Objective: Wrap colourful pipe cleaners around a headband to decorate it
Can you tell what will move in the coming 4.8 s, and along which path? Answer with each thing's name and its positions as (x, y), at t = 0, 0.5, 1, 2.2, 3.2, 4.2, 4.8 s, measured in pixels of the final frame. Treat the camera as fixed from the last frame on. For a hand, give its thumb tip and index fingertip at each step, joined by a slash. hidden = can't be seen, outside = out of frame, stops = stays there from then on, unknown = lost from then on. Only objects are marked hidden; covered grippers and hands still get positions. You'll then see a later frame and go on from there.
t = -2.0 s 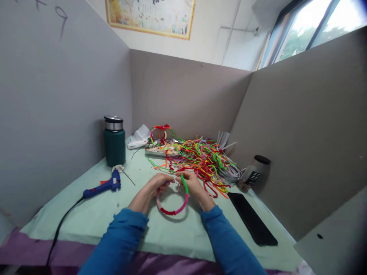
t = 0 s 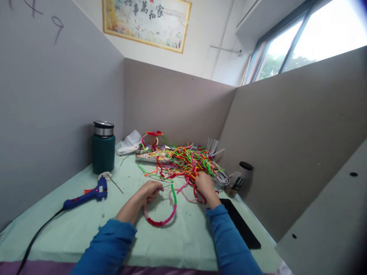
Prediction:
headband wrapped in pink, red and green pipe cleaners: (160, 223) (162, 224) (162, 227) (165, 214) (166, 236) (163, 237) (160, 228)
red pipe cleaner: hidden hidden hidden hidden (171, 173) (185, 180) (165, 182)
left hand: (164, 187)/(163, 189) (167, 186)/(165, 190) (167, 189)/(165, 193) (166, 194)/(168, 197) (167, 196)/(170, 199) (167, 196)/(169, 200) (166, 183)/(162, 190)
right hand: (198, 177)/(196, 179) (206, 172)/(205, 170) (196, 169)/(195, 168) (175, 155)/(175, 156) (168, 168)/(168, 171) (184, 166)/(184, 167) (167, 185)/(162, 185)

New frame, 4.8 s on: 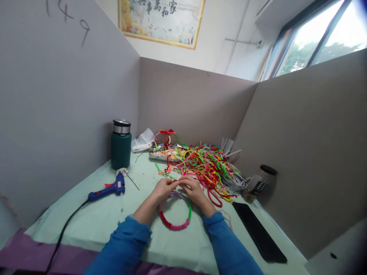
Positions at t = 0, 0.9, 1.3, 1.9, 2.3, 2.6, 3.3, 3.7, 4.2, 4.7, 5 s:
headband wrapped in pink, red and green pipe cleaners: (175, 228) (175, 228) (175, 228) (175, 228) (175, 228) (175, 228) (175, 228) (175, 227) (176, 223) (177, 220) (177, 220)
red pipe cleaner: (179, 181) (178, 177) (180, 177) (180, 178) (181, 179) (182, 177) (185, 170) (186, 169) (188, 169) (185, 168) (185, 168)
left hand: (180, 183)/(176, 190) (177, 176)/(173, 178) (177, 176)/(175, 177) (175, 173)/(174, 176) (173, 178)/(171, 179) (169, 177)/(165, 174) (176, 179)/(172, 176) (182, 192)/(181, 187) (179, 188)/(180, 188) stops
right hand: (181, 185)/(177, 185) (181, 178)/(180, 181) (179, 177)/(178, 183) (185, 175)/(185, 183) (191, 174)/(190, 177) (194, 173)/(191, 173) (179, 182)/(179, 179) (187, 179)/(188, 182) (189, 178)/(190, 178) (187, 180)/(186, 180) (187, 179)/(187, 179)

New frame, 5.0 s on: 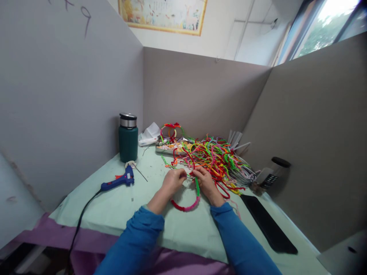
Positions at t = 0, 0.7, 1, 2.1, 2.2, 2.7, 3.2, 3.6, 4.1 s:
headband wrapped in pink, red and green pipe cleaners: (185, 209) (185, 209) (185, 209) (185, 209) (185, 209) (186, 213) (186, 214) (189, 215) (186, 196)
red pipe cleaner: (192, 160) (193, 161) (191, 161) (187, 165) (187, 166) (191, 167) (193, 167) (195, 173) (186, 168)
left hand: (186, 178)/(188, 177) (185, 177)/(187, 178) (185, 178)/(186, 178) (186, 179)/(188, 178) (186, 178)/(188, 178) (189, 181)/(190, 182) (188, 181)/(189, 181) (193, 179)/(193, 181) (184, 166)/(183, 169)
right hand: (194, 171)/(194, 171) (194, 171)/(194, 171) (193, 172)/(194, 173) (188, 175)/(189, 177) (188, 175)/(189, 177) (192, 171)/(192, 176) (192, 172)/(194, 177) (196, 168)/(196, 173) (189, 173)/(191, 176)

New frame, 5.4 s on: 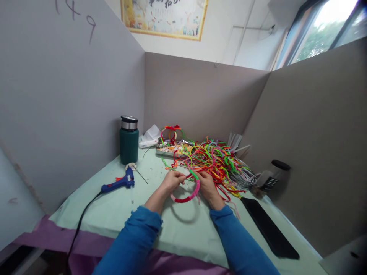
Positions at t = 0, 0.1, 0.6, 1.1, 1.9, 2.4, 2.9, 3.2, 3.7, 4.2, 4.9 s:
headband wrapped in pink, red and green pipe cleaners: (185, 200) (185, 200) (185, 203) (187, 209) (185, 210) (185, 212) (185, 217) (186, 218) (186, 218) (187, 208) (186, 206)
red pipe cleaner: (188, 176) (189, 178) (194, 175) (192, 176) (191, 175) (192, 174) (195, 175) (196, 175) (196, 177) (192, 176) (187, 177)
left hand: (187, 177)/(187, 179) (189, 179)/(187, 181) (192, 183)/(192, 185) (188, 180)/(188, 185) (184, 180)/(187, 180) (184, 180)/(186, 182) (186, 184)/(190, 187) (189, 185)/(190, 186) (193, 185)/(191, 186) (188, 174)/(188, 174) (183, 177)/(186, 177)
right hand: (194, 173)/(194, 175) (194, 173)/(194, 176) (193, 173)/(194, 177) (195, 171)/(191, 175) (188, 182)/(186, 178) (188, 180)/(188, 181) (189, 178)/(189, 180) (191, 177)/(192, 179) (192, 176)/(192, 179) (190, 177)/(192, 180) (188, 179)/(189, 183)

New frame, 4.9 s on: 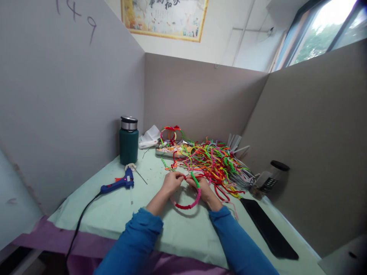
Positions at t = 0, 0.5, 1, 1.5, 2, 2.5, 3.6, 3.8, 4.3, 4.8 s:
headband wrapped in pink, red and green pipe cleaners: (186, 207) (185, 208) (186, 217) (187, 210) (185, 208) (185, 211) (186, 209) (185, 208) (184, 211) (185, 215)
left hand: (183, 177)/(186, 178) (186, 178)/(188, 179) (191, 181)/(191, 183) (188, 176)/(188, 176) (185, 178)/(186, 180) (187, 179)/(187, 180) (186, 175)/(187, 175) (184, 175)/(186, 176) (188, 179)/(188, 178) (191, 179)/(190, 182)
right hand: (188, 180)/(188, 183) (190, 177)/(190, 179) (192, 174)/(191, 178) (190, 177)/(191, 181) (189, 178)/(191, 183) (190, 177)/(190, 178) (190, 179)/(193, 182) (190, 178)/(193, 183) (192, 176)/(193, 181) (193, 174)/(195, 179)

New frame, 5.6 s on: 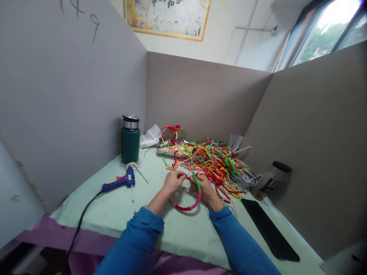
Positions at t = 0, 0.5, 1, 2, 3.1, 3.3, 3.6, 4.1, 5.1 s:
headband wrapped in pink, red and green pipe cleaners: (185, 209) (185, 213) (186, 212) (183, 213) (182, 210) (182, 213) (181, 217) (183, 214) (181, 215)
left hand: (186, 176)/(187, 178) (189, 180)/(190, 181) (191, 178)/(190, 177) (189, 183)/(190, 183) (185, 176)/(185, 178) (187, 181)/(187, 183) (189, 184)/(188, 185) (188, 178)/(188, 177) (187, 184)/(187, 186)

